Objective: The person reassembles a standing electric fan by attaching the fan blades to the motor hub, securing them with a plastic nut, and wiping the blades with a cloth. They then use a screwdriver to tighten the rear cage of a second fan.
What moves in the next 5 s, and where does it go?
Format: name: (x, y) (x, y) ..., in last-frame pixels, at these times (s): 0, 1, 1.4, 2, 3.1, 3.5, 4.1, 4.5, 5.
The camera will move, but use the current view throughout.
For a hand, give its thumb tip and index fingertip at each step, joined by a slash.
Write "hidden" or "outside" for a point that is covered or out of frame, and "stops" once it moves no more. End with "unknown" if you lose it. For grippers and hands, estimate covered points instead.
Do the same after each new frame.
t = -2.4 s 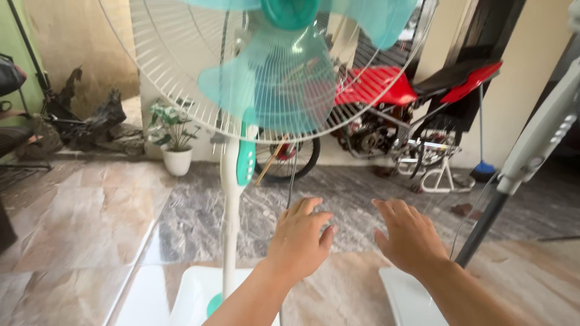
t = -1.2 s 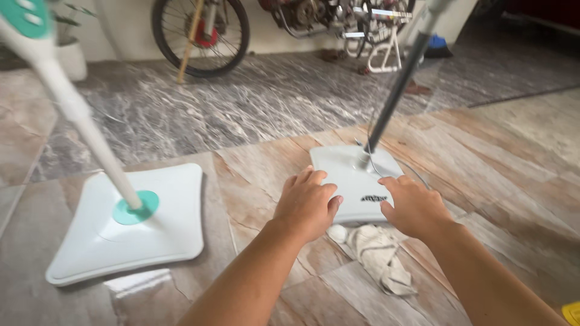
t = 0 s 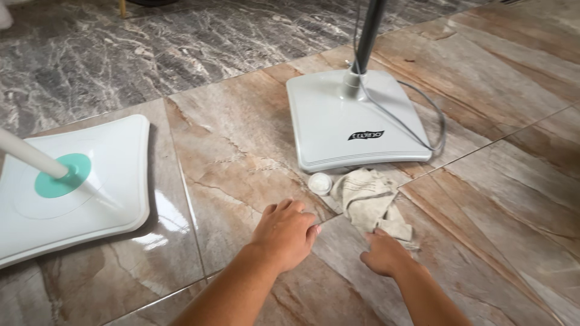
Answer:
beige cleaning cloth: (373, 205) (285, 194) (218, 131) outside hidden hidden hidden hidden hidden
left hand: (317, 229)/(309, 230) (255, 125)/(268, 43) outside unknown
right hand: (364, 255)/(364, 231) (301, 128)/(274, 94) outside unknown

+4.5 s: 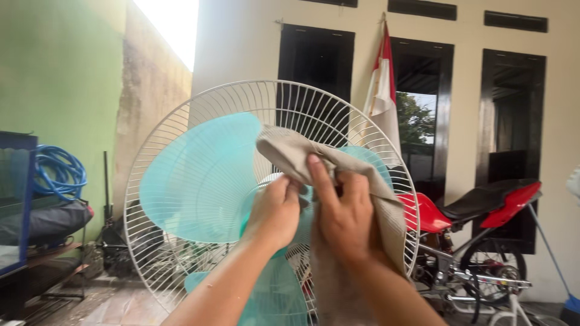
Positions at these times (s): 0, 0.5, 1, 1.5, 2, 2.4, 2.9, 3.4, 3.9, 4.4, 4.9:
beige cleaning cloth: (349, 199) (357, 222) (307, 289) (326, 288) (277, 316) (243, 263) (184, 221) (204, 206) (205, 228) (196, 219) (194, 304)
teal three-blade fan propeller: (270, 222) (259, 228) (254, 228) (259, 218) (268, 227) (271, 227) (277, 223) (266, 233) (279, 232) (274, 236) (275, 230)
left hand: (295, 181)/(301, 184) (296, 186)/(298, 194) (305, 192)/(300, 204) (280, 172)/(274, 185) (281, 168)/(276, 182) (174, 160)/(167, 140) (153, 184)/(160, 170) (153, 191)/(162, 183) (152, 208)/(161, 195) (153, 210)/(163, 197) (157, 222)/(160, 209)
right hand: (325, 187)/(316, 161) (355, 208)/(363, 172) (305, 284)/(308, 267) (275, 291)/(278, 265) (235, 320)/(222, 298) (240, 304)/(210, 282) (189, 157)/(176, 130) (232, 141)/(226, 124) (212, 169)/(193, 145) (227, 161)/(232, 142) (215, 268)/(198, 252)

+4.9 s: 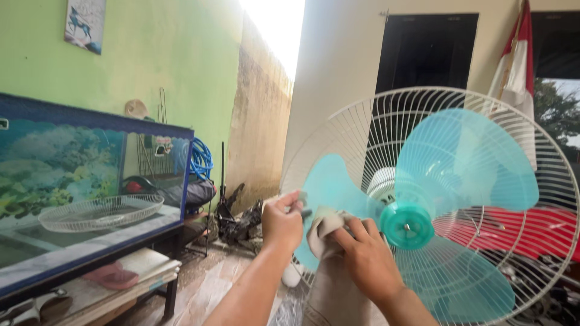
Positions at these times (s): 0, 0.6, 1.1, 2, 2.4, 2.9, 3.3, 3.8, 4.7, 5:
beige cleaning cloth: (333, 276) outside outside outside outside outside outside outside outside outside
teal three-blade fan propeller: (405, 225) (398, 219) stops
left hand: (300, 204)/(300, 193) (302, 223)/(298, 203) outside outside outside outside outside outside outside outside
right hand: (350, 249)/(336, 233) outside outside outside outside outside outside outside outside outside

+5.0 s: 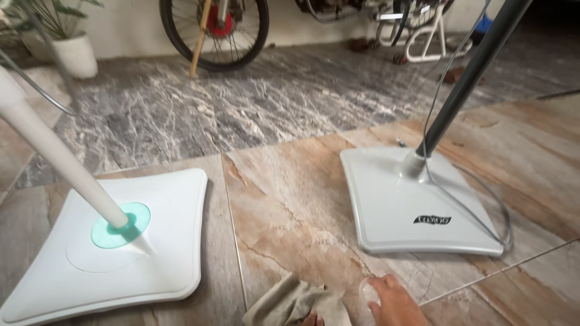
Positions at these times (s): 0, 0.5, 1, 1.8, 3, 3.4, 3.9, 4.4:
beige cleaning cloth: (297, 304) (332, 301) hidden hidden hidden hidden hidden hidden
white plastic blade nut: (369, 292) (364, 274) (329, 259) (236, 159) hidden hidden hidden hidden
left hand: (316, 318)/(312, 314) (314, 303)/(305, 288) (283, 288)/(272, 267) (138, 141)/(132, 126) unknown
right hand: (370, 305)/(366, 277) (364, 284)/(361, 251) (326, 267)/(333, 231) (243, 183)/(253, 133) outside unknown

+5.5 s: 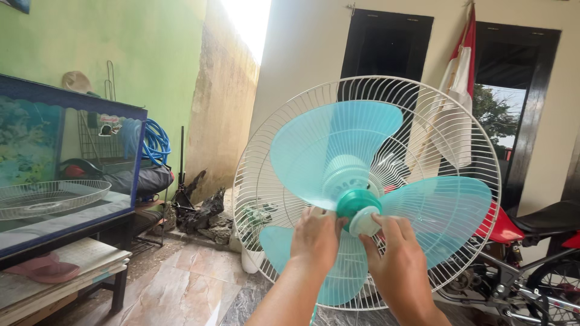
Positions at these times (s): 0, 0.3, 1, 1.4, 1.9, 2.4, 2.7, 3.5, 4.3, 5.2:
white plastic blade nut: (365, 222) (360, 218) (355, 214) (353, 213) (353, 208) (354, 211) (352, 209) (356, 212) (351, 213) (351, 212)
left hand: (343, 219)/(333, 215) (337, 222)/(333, 219) (338, 220)/(334, 223) (337, 221)/(334, 221) (336, 222)/(335, 224) (338, 224)/(333, 224) (341, 224)/(335, 226) (340, 226)/(332, 227) (330, 240)/(333, 231) (333, 240)/(336, 230)
right hand: (362, 237)/(376, 217) (355, 230)/(371, 213) (357, 237)/(342, 221) (346, 223)/(362, 203) (352, 231)/(339, 216) (345, 221)/(369, 213) (354, 228)/(357, 210) (344, 225)/(373, 211) (354, 245)/(342, 226) (355, 242)/(342, 223)

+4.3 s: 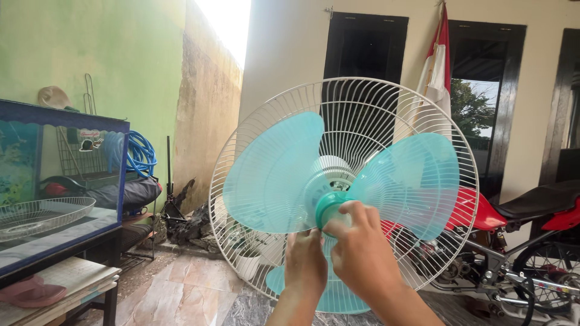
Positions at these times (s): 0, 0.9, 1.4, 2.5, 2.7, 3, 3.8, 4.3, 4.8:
right hand: (340, 247)/(327, 229) (342, 245)/(327, 226) (328, 226)/(357, 227) (339, 243)/(333, 220) (337, 228)/(363, 223) (325, 225)/(355, 227) (330, 226)/(360, 220) (333, 235)/(362, 226) (328, 228)/(354, 221)

